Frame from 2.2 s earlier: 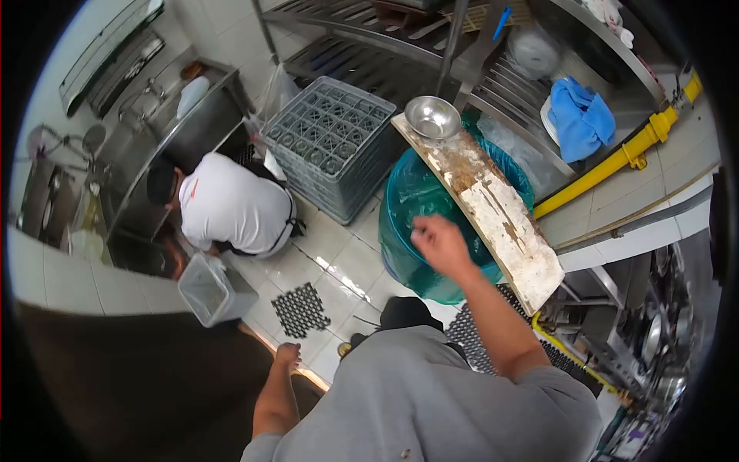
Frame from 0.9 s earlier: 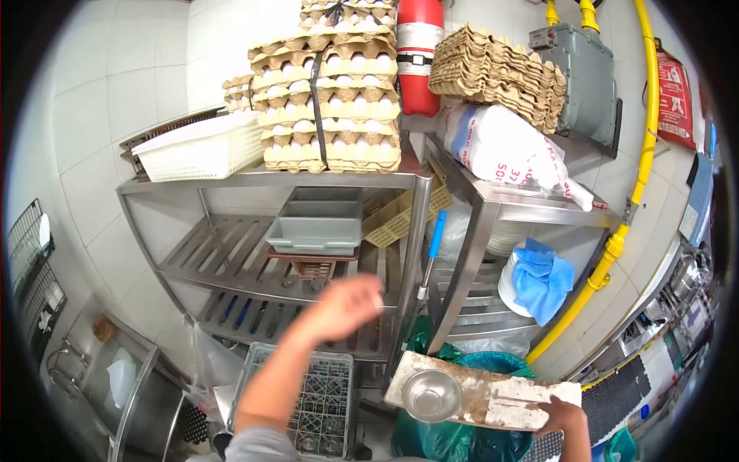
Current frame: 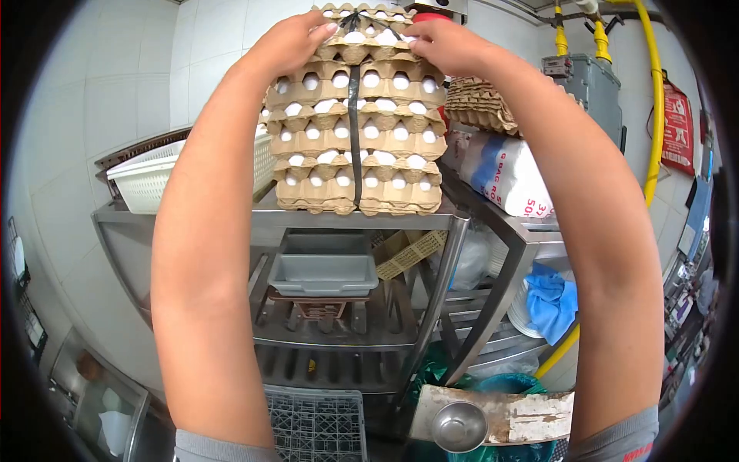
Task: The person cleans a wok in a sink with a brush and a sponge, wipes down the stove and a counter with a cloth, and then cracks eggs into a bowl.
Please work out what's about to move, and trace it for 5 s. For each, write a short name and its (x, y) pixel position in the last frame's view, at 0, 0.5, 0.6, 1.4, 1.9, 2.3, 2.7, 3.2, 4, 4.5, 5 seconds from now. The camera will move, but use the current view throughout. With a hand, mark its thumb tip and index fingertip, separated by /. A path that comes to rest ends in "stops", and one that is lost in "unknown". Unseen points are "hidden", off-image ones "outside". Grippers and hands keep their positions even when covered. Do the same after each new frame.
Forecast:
left hand: (334, 28)/(319, 31) (331, 17)/(308, 29) (329, 15)/(305, 28) outside/(265, 12) (482, 400)/(470, 408) (463, 424)/(459, 418) (472, 399)/(469, 391) (389, 19)/(369, 8) (378, 125)/(369, 121) (367, 133)/(356, 127) (443, 154)/(425, 129)
right hand: (412, 45)/(406, 32) (409, 36)/(410, 32) (411, 18)/(410, 17) (399, 17)/(404, 14) (503, 406)/(505, 396) (473, 427)/(476, 423) (468, 428)/(475, 418) (485, 436)/(489, 427) (493, 454)/(498, 449) (491, 455)/(506, 436) (490, 449)/(505, 429)

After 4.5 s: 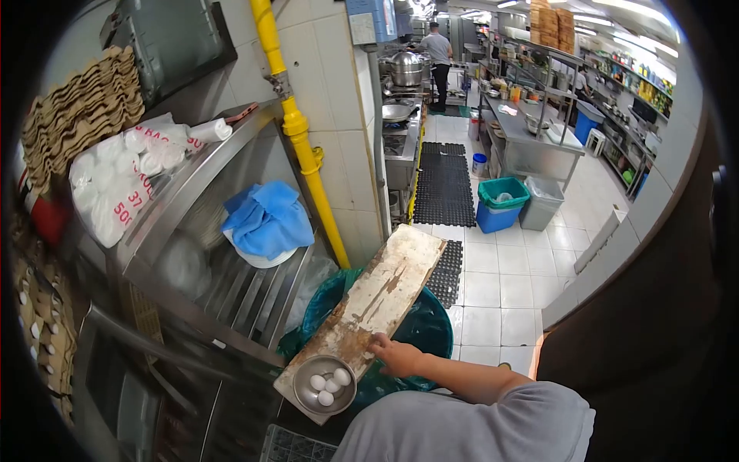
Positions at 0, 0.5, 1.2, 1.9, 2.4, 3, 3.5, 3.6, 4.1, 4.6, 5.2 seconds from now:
small steel bowl: (324, 385) (324, 385) (324, 385) (324, 385) (324, 385) (375, 375) (514, 292) (522, 283) (515, 234) (527, 200) (533, 167)
right hand: (384, 371)/(371, 349) (376, 368)/(361, 346) (388, 374)/(367, 349) (394, 377)/(371, 347) (398, 377)/(371, 348) (423, 365)/(415, 353) (521, 301)/(514, 284) (527, 290)/(522, 274) (526, 239)/(517, 227) (534, 193)/(534, 193) (545, 145)/(540, 144)

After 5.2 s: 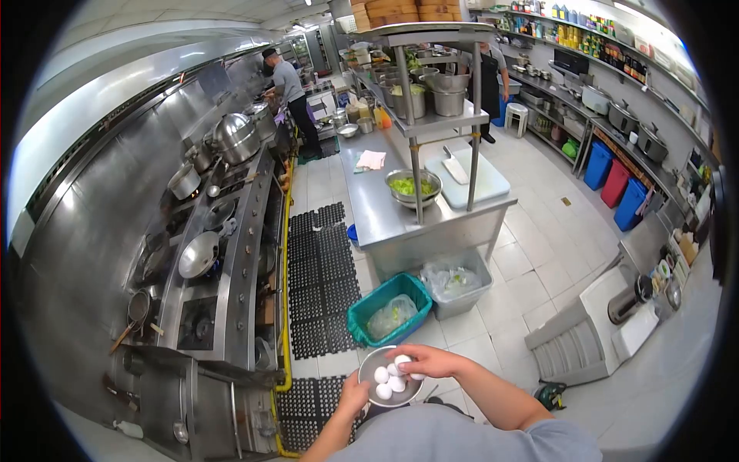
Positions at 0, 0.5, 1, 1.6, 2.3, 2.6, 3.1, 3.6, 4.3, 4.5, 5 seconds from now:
small steel bowl: (390, 377) (394, 294) (421, 276) (425, 273) (416, 274) (418, 279) (418, 277) (419, 279) (426, 272) (408, 252) (380, 218)
white egg: hidden hidden hidden hidden hidden hidden hidden hidden (410, 249) (381, 251) (365, 276)
white egg: hidden hidden hidden hidden hidden hidden hidden hidden (408, 262) (386, 264) (374, 286)
white egg: hidden hidden hidden hidden hidden hidden hidden hidden (398, 256) (372, 261) (360, 286)
white egg: hidden hidden hidden hidden hidden hidden hidden hidden (395, 265) (374, 271) (363, 296)
left hand: (368, 383)/(371, 369) (372, 290)/(378, 282) (425, 278)/(430, 268) (437, 288)/(442, 281) (430, 288)/(433, 285) (428, 290)/(435, 286) (429, 287)/(433, 287) (428, 286)/(433, 289) (405, 245)/(414, 246) (372, 251)/(384, 247) (357, 276)/(369, 272)
right hand: (399, 364)/(390, 356) (407, 293)/(415, 302) (438, 282)/(440, 288) (441, 279)/(449, 287) (433, 277)/(439, 282) (432, 280)/(440, 288) (431, 279)/(440, 288) (432, 281)/(440, 290) (437, 266)/(446, 276) (423, 245)/(432, 257) (387, 221)/(390, 234)

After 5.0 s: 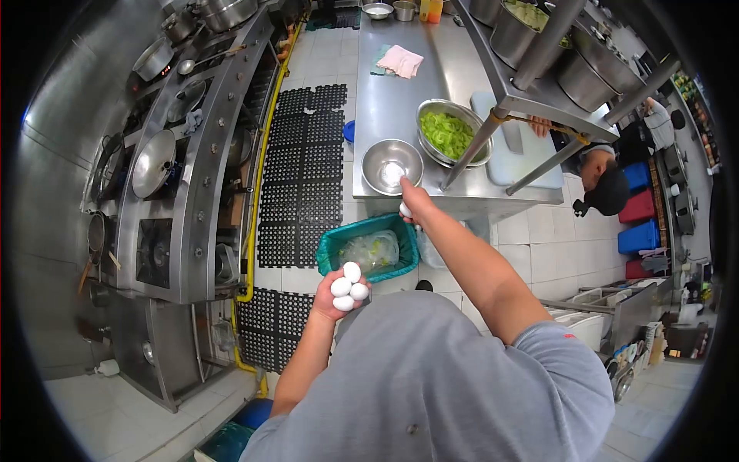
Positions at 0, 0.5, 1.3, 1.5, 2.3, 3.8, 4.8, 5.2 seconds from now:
white egg: hidden (467, 214) (464, 185) (413, 171) (386, 153) hidden hidden hidden
white egg: (405, 209) (471, 232) (464, 206) (413, 195) hidden (489, 156) hidden hidden
white egg: (351, 271) (360, 250) (363, 262) (360, 266) (342, 274) (392, 258) (351, 266) (342, 272)
white egg: (359, 291) (366, 271) (371, 281) (368, 286) (351, 294) (395, 280) (360, 285) (353, 290)
white egg: (341, 286) (348, 264) (352, 277) (350, 282) (332, 291) (377, 272) (340, 283) (334, 288)
white egg: (343, 303) (349, 282) (355, 293) (353, 298) (335, 307) (378, 289) (346, 299) (339, 304)
left hand: (339, 270)/(358, 266) (349, 247)/(366, 246) (352, 261)/(367, 261) (347, 265)/(365, 263) (331, 274)/(346, 268) (379, 254)/(396, 255) (338, 266)/(355, 263) (330, 271)/(347, 272)
right hand: (401, 178)/(399, 195) (476, 203)/(461, 213) (473, 176)/(460, 179) (406, 173)/(406, 168) (383, 155)/(388, 146) (498, 149)/(484, 155) (379, 170)/(384, 158) (379, 165)/(382, 156)

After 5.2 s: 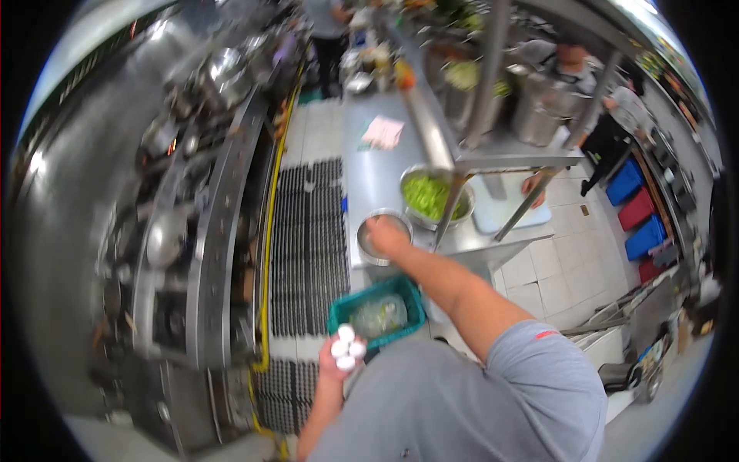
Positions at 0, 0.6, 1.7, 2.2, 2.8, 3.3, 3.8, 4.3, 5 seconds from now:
white egg: hidden (374, 238) (377, 292) hidden hidden hidden hidden hidden hidden
white egg: (345, 334) (353, 332) (356, 320) (408, 282) (468, 225) (444, 246) (366, 231) (360, 280) hidden
white egg: (357, 349) (363, 348) (364, 337) (383, 326) (373, 334) (359, 344) (356, 341) (346, 334) (445, 253)
white egg: (339, 349) (346, 346) (348, 333) (370, 316) (360, 326) (343, 338) (341, 336) (331, 332) (363, 308)
white egg: (345, 363) (350, 360) (351, 349) (365, 334) (358, 345) (346, 355) (343, 354) (337, 347) (360, 324)
left hand: (335, 334)/(350, 334) (343, 331)/(358, 327) (345, 318)/(362, 316) (364, 299)/(389, 302) (353, 315)/(370, 317) (337, 328)/(351, 329) (334, 326)/(349, 327) (322, 323)/(336, 325) (357, 293)/(375, 303)
right hand: (370, 236)/(372, 227) (373, 237)/(378, 229) (383, 298)/(375, 280) (410, 280)/(406, 278) (474, 211)/(464, 218) (449, 231)/(432, 236) (364, 234)/(374, 226) (364, 288)/(358, 269) (438, 249)/(436, 252)

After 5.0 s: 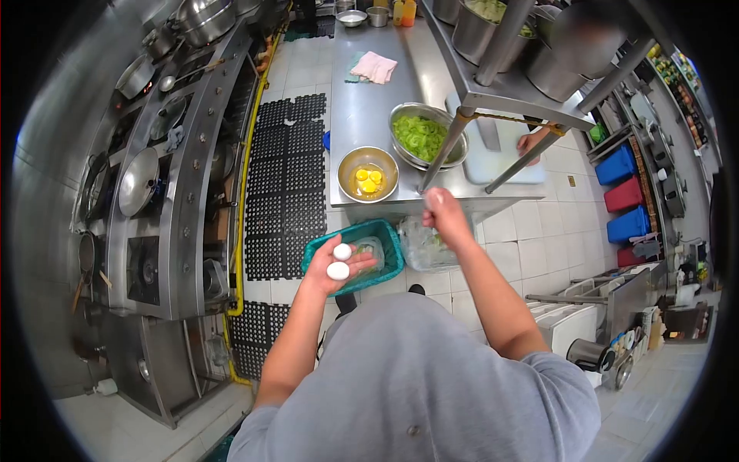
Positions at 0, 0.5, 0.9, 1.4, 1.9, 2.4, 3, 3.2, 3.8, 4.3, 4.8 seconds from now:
white egg: (435, 198) (451, 163) (378, 172) (360, 146) hidden hidden hidden hidden hidden hidden hidden
white egg: (342, 252) (335, 267) (324, 279) (313, 280) (359, 256) (458, 161) (373, 174) (361, 166) (369, 169) hidden hidden
white egg: (338, 270) (333, 284) (324, 297) (318, 298) (350, 277) (349, 281) (326, 295) (324, 294) (321, 287) (373, 251) (451, 165)
left hand: (337, 235)/(356, 247) (326, 250)/(346, 262) (316, 264)/(333, 273) (301, 271)/(319, 273) (362, 251)/(356, 244) (347, 250)/(355, 256) (317, 268)/(325, 273) (314, 267)/(324, 272) (311, 267)/(322, 271) (349, 237)/(383, 245) (325, 271)/(334, 276)
right hand: (429, 193)/(426, 196) (459, 151)/(448, 160) (372, 174)/(380, 171) (354, 153)/(361, 136) (366, 276)/(354, 248) (463, 153)/(457, 160) (369, 179)/(376, 164) (358, 176)/(365, 162) (360, 181)/(366, 153) (375, 259)/(372, 240) (457, 156)/(450, 166)

